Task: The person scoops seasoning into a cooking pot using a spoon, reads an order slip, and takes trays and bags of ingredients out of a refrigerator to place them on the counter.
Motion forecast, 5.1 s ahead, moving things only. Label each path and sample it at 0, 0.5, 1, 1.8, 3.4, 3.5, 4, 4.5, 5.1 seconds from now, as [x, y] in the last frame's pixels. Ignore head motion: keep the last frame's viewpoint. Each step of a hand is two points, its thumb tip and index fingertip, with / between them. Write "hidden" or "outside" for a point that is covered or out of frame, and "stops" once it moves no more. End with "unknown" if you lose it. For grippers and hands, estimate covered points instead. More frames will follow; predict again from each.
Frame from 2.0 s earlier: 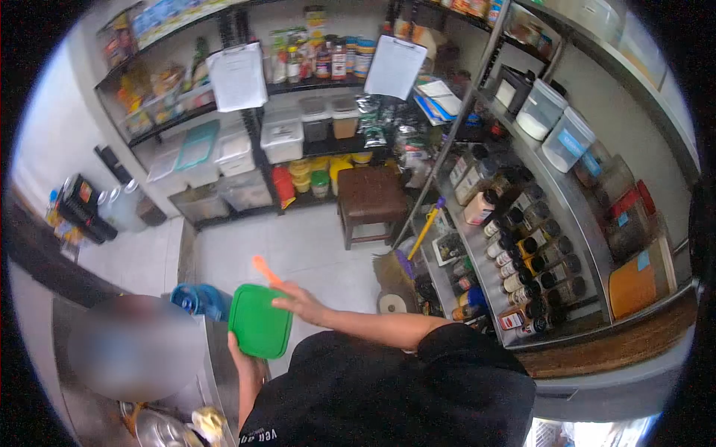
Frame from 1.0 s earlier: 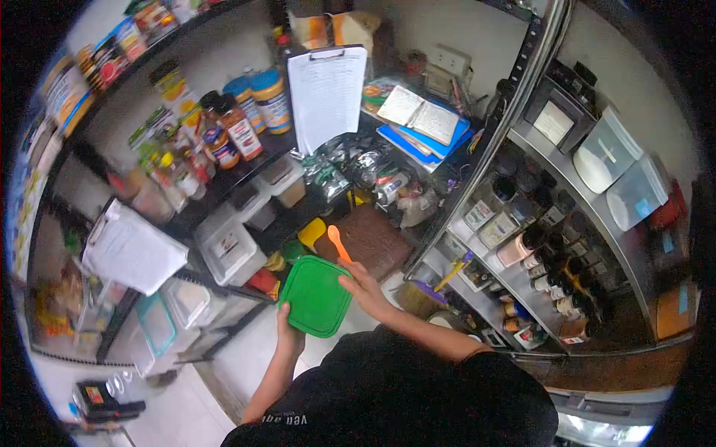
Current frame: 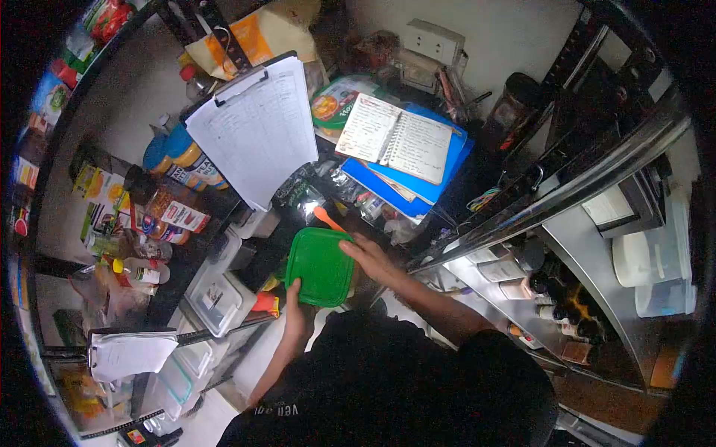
yellow tub with green lid: [321, 267] [304, 269] [296, 259] [265, 254] hidden hidden hidden hidden hidden
orange measuring spoon: [329, 220] [323, 218] [310, 212] [281, 198] [145, 209] [109, 218] hidden [36, 179] outside
left hand: [296, 280]/[308, 269] [275, 284]/[287, 268] [258, 276]/[273, 262] [269, 311]/[222, 269] unknown
right hand: [342, 244]/[336, 238] [342, 232]/[326, 233] [336, 217]/[301, 229] [313, 205]/[274, 213] [167, 316]/[155, 237] [151, 320]/[128, 252] [40, 199]/[38, 151] [75, 221]/[53, 201] outside

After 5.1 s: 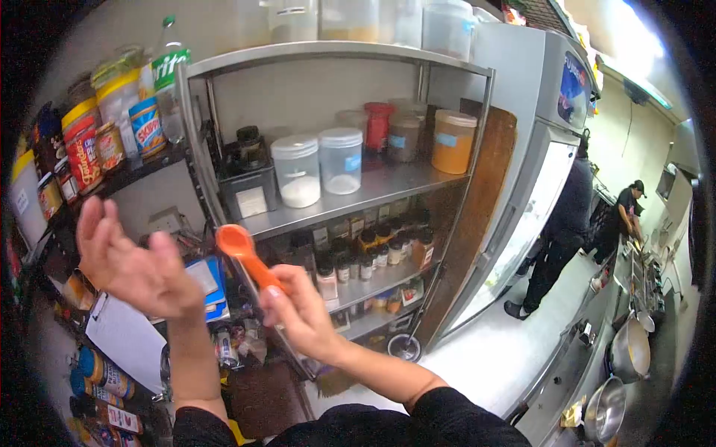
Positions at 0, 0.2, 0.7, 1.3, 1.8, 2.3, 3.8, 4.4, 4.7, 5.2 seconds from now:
orange measuring spoon: [251, 259] [366, 244] [541, 246] [575, 436] hidden hidden [594, 346] [588, 336] [586, 333] [635, 327]
clear round seasoning container: hidden hidden outside outside outside outside [560, 363] [552, 341] [561, 346] [593, 329]
clear round plastic lid: hidden hidden hidden hidden hidden hidden [592, 351] [585, 348] [586, 346] [610, 305]
left hand: [154, 231]/[98, 219] [325, 141]/[298, 102] [512, 230]/[514, 211] [521, 264]/[520, 241] [619, 363]/[632, 345] [613, 422]/[625, 412] [571, 333]/[580, 335] [569, 319]/[567, 330] [582, 326]/[580, 337] [600, 309]/[601, 310]
right hand: [269, 294]/[267, 274] [381, 270]/[377, 259] [532, 263]/[539, 249] [562, 439]/[561, 441] unknown

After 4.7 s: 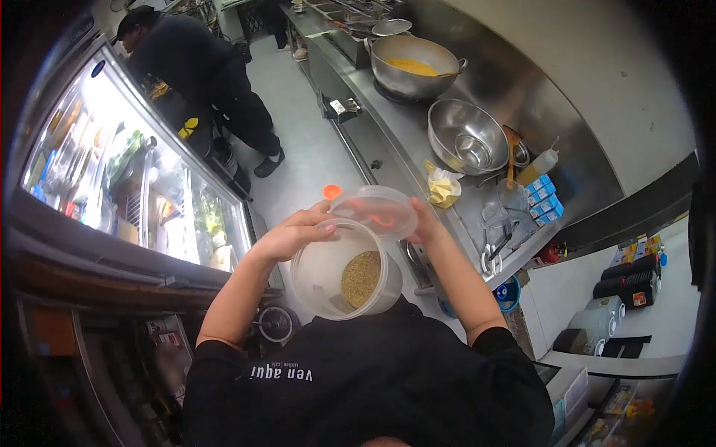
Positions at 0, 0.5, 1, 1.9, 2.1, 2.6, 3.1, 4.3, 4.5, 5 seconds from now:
orange measuring spoon: [351, 203] [411, 84] [378, 78] [340, 73] [376, 49] [415, 50] hidden [416, 56] [395, 35] [245, 76]
clear round seasoning container: [345, 269] [351, 131] [365, 99] [323, 68] [329, 62] [331, 51] [329, 38] [300, 56] [264, 70] [189, 115]
clear round plastic lid: [374, 211] [337, 87] [349, 70] [315, 48] [321, 42] [323, 34] [320, 24] [285, 42] [244, 61] [167, 119]
left hand: [335, 227]/[350, 226] [329, 124]/[330, 118] [341, 98]/[341, 95] [315, 66]/[314, 69] [319, 60]/[319, 63] [322, 51]/[320, 55] [321, 42]/[318, 44] [285, 54]/[284, 60] [247, 71]/[244, 78] [176, 122]/[173, 128]
right hand: [414, 194]/[363, 201] [433, 101]/[423, 92] [348, 117]/[350, 119] [356, 67]/[352, 71] [391, 45]/[388, 48] [423, 47]/[420, 44] [319, 60]/[320, 62] [426, 54]/[423, 52] [406, 37]/[402, 33] [255, 73]/[251, 76]

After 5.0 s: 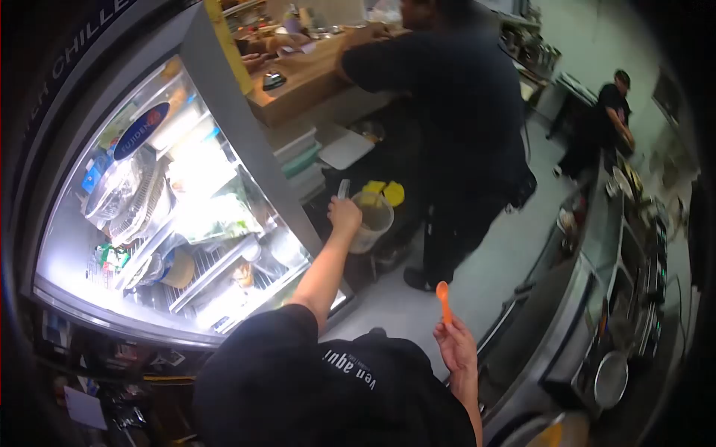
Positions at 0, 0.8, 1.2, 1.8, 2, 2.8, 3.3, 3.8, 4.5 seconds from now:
orange measuring spoon: [444, 303] [338, 51] [321, 42] [314, 48] [308, 34] [335, 7] [340, 163] [369, 187] [94, 394]
clear round seasoning container: [368, 220] [349, 184] [356, 185] [334, 194] [334, 188] [334, 193] [334, 193] [361, 233] [119, 435]
clear round plastic lid: [343, 191] [345, 180] [352, 183] [330, 191] [331, 185] [330, 189] [330, 189] [368, 213] [108, 418]
white paper order slip: hidden hidden [299, 57] [299, 57] [299, 57] [307, 24] [353, 220] [295, 296] [160, 445]
left hand: [352, 206]/[346, 203] [361, 209]/[370, 191] [370, 210]/[372, 190] [345, 215]/[346, 200] [353, 211]/[348, 198] [332, 218]/[323, 211] [355, 221]/[351, 222] [298, 299]/[299, 293] outside/[152, 440]
right hand: [451, 323]/[449, 310] [326, 61]/[323, 71] [324, 50]/[329, 53] [316, 63]/[316, 65] [307, 46]/[311, 52] [316, 21]/[311, 23] [337, 171]/[339, 176] [369, 194]/[368, 199] [106, 404]/[101, 387]

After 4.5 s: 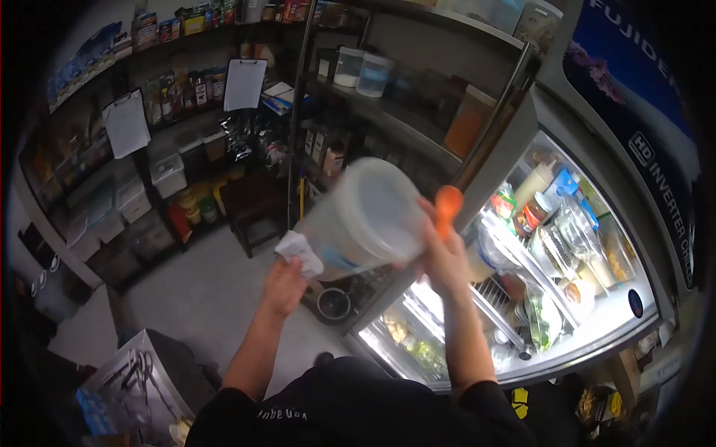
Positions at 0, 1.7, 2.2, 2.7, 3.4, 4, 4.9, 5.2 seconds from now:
orange measuring spoon: [446, 213] hidden [256, 376] [160, 409] [167, 417] hidden hidden hidden
white paper order slip: [300, 254] hidden [320, 212] [260, 372] [385, 399] outside outside outside

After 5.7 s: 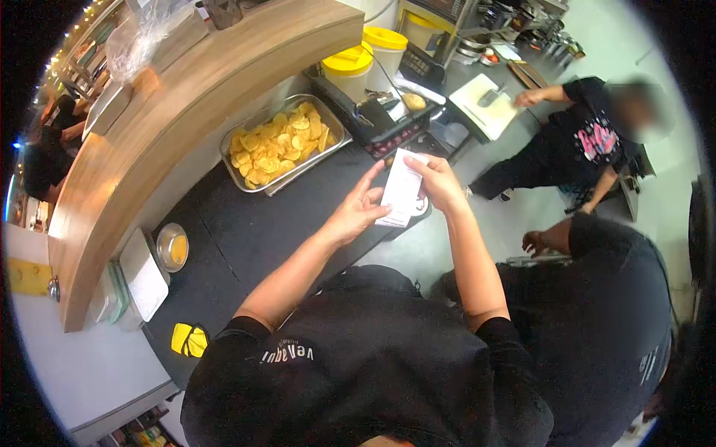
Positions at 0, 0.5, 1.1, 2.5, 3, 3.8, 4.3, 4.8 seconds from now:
white paper order slip: [402, 188] [415, 110] [427, 37] hidden [191, 357] outside outside outside
white foam tray: hidden hidden hidden hidden [336, 162] [208, 424] [190, 407] [163, 402]
left hand: [391, 212]/[382, 164] [409, 130]/[415, 107] [436, 51]/[420, 29] unknown
right hand: [407, 160]/[401, 163] [446, 68]/[439, 72] unknown

